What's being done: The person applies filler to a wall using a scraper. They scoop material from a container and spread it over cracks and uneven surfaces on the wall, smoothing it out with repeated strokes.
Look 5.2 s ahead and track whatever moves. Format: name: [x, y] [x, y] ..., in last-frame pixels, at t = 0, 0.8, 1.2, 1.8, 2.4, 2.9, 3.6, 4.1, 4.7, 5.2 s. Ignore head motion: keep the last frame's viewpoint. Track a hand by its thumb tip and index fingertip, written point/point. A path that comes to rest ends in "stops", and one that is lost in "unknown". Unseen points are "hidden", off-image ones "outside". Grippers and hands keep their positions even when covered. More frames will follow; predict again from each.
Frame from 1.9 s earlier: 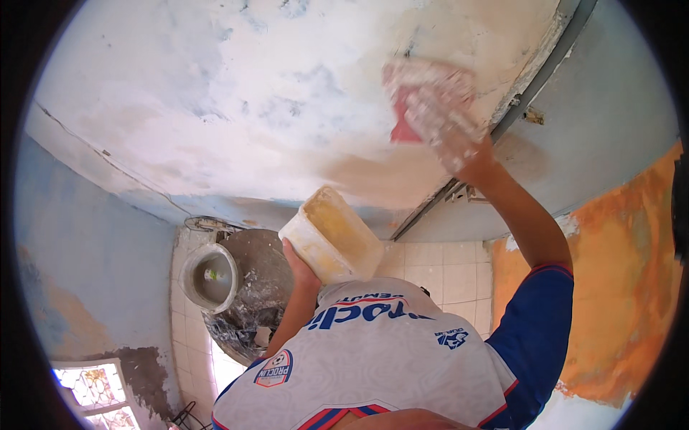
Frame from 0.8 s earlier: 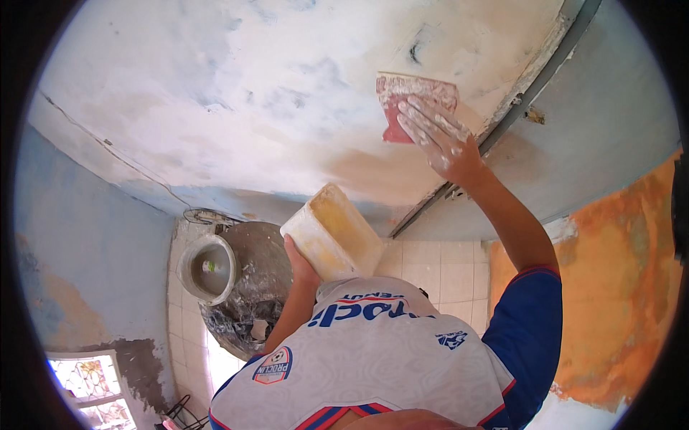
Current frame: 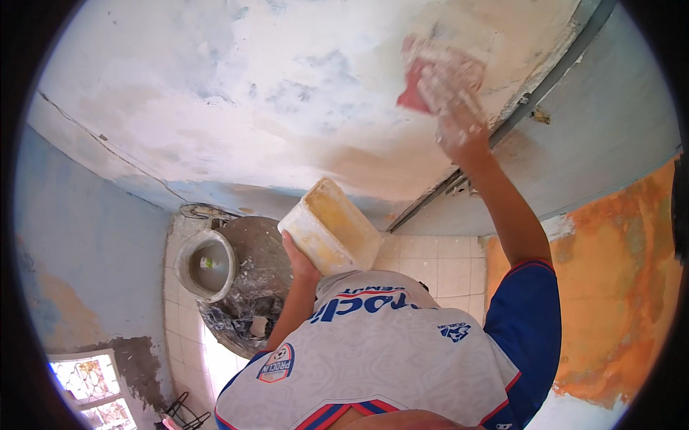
red plastic scraper: [439, 75] [467, 58] [407, 151] [416, 146] [460, 78] [426, 106] [474, 62] [451, 61] [431, 104] [424, 112]
right hand: [447, 106]/[425, 80] [452, 93]/[438, 69] [423, 168]/[405, 154] [428, 171]/[411, 157] [457, 114]/[440, 92] [435, 141]/[416, 119] [468, 99]/[453, 67] [453, 99]/[438, 73] [439, 130]/[423, 110] [437, 136]/[422, 120]

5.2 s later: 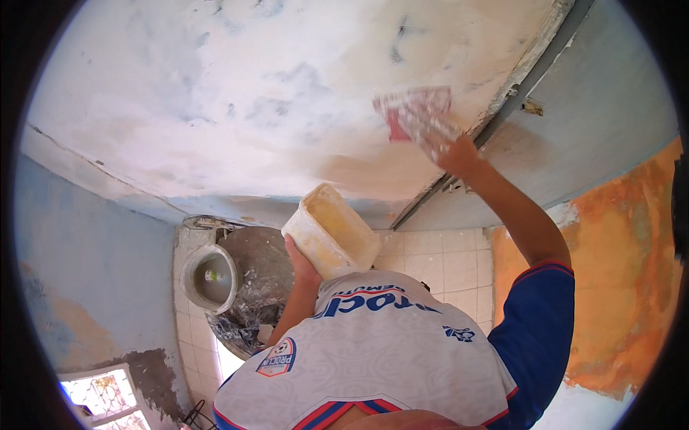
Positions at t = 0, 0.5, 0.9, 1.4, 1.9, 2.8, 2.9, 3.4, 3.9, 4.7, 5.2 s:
red plastic scraper: [411, 111] [485, 86] [414, 179] [418, 187] [372, 212] [391, 195] [394, 201] [352, 226] [347, 221] [384, 220] [389, 241]
white plastic filler tub: [332, 232] [331, 235] [334, 227] [339, 213] [327, 208] [324, 214] [322, 215] [307, 220] [311, 209] [313, 205] [328, 212]
right hand: [427, 134]/[409, 119] [480, 121]/[482, 90] [430, 194]/[427, 170] [429, 206]/[432, 185] [379, 227]/[377, 197] [414, 204]/[413, 170] [419, 211]/[417, 173] [374, 229]/[362, 208] [365, 220]/[352, 207] [412, 209]/[407, 180] [405, 221]/[392, 203]

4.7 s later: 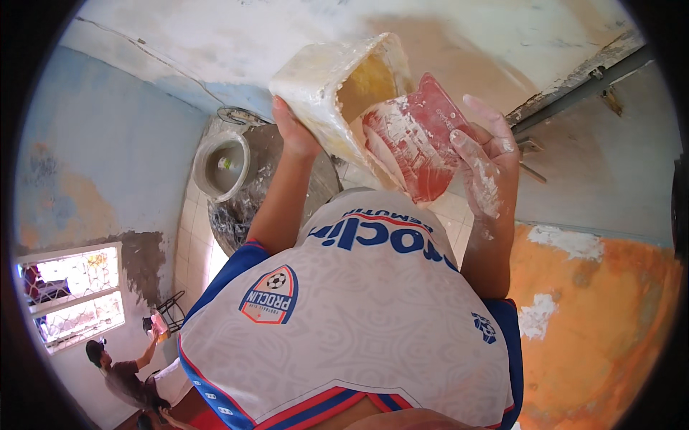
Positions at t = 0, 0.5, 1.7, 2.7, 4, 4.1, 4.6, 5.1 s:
red plastic scraper: [418, 138] [415, 167] [515, 1] outside outside outside [471, 50] outside
white plastic filler tub: [344, 102] [359, 117] hidden [348, 135] [348, 138] [351, 136] [358, 135] [357, 140]
left hand: [267, 98]/[303, 65] [299, 100]/[333, 85] unknown
right hand: [454, 136]/[459, 104] [441, 150]/[433, 127] [493, 23]/outside [504, 15]/outside [491, 29]/[480, 2] [496, 31]/[482, 6] [471, 60]/[448, 34] [486, 12]/outside

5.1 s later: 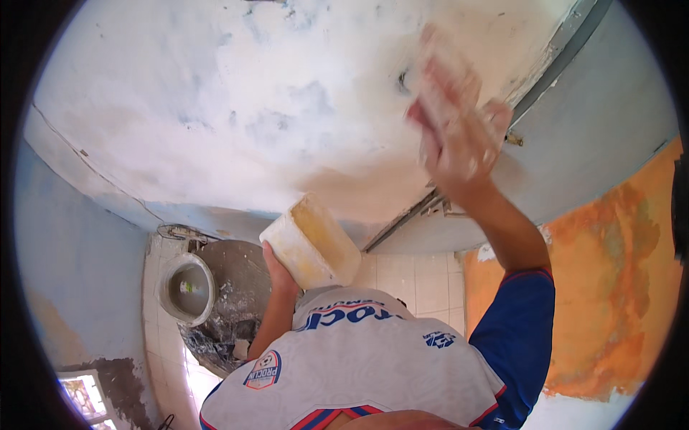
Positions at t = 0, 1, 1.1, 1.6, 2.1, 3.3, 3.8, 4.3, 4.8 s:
red plastic scraper: [444, 84] [387, 157] [421, 109] [446, 70] [413, 104] [495, 103] [483, 122] [480, 113] [470, 99]
right hand: [411, 123]/[399, 97] [386, 161]/[380, 147] [412, 124]/[407, 110] [428, 106]/[417, 85] [405, 127]/[392, 113] [487, 121]/[485, 96] [475, 140]/[472, 117] [471, 138]/[467, 118] [461, 126]/[451, 106]

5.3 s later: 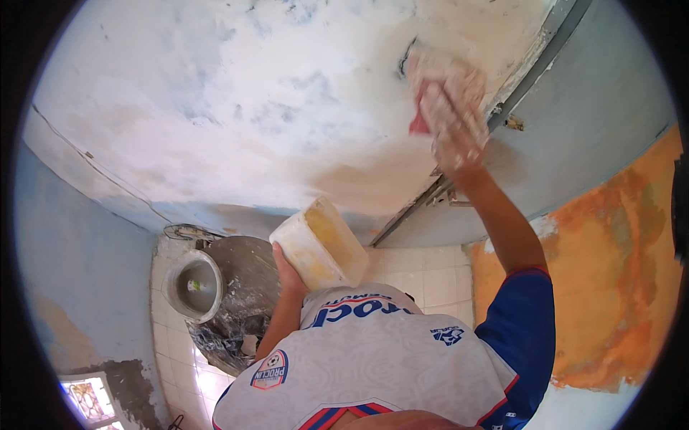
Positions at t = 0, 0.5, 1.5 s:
red plastic scraper: [442, 88] [429, 98] [441, 64]
right hand: [439, 121]/[422, 100] [430, 129]/[411, 106] [440, 98]/[421, 73]

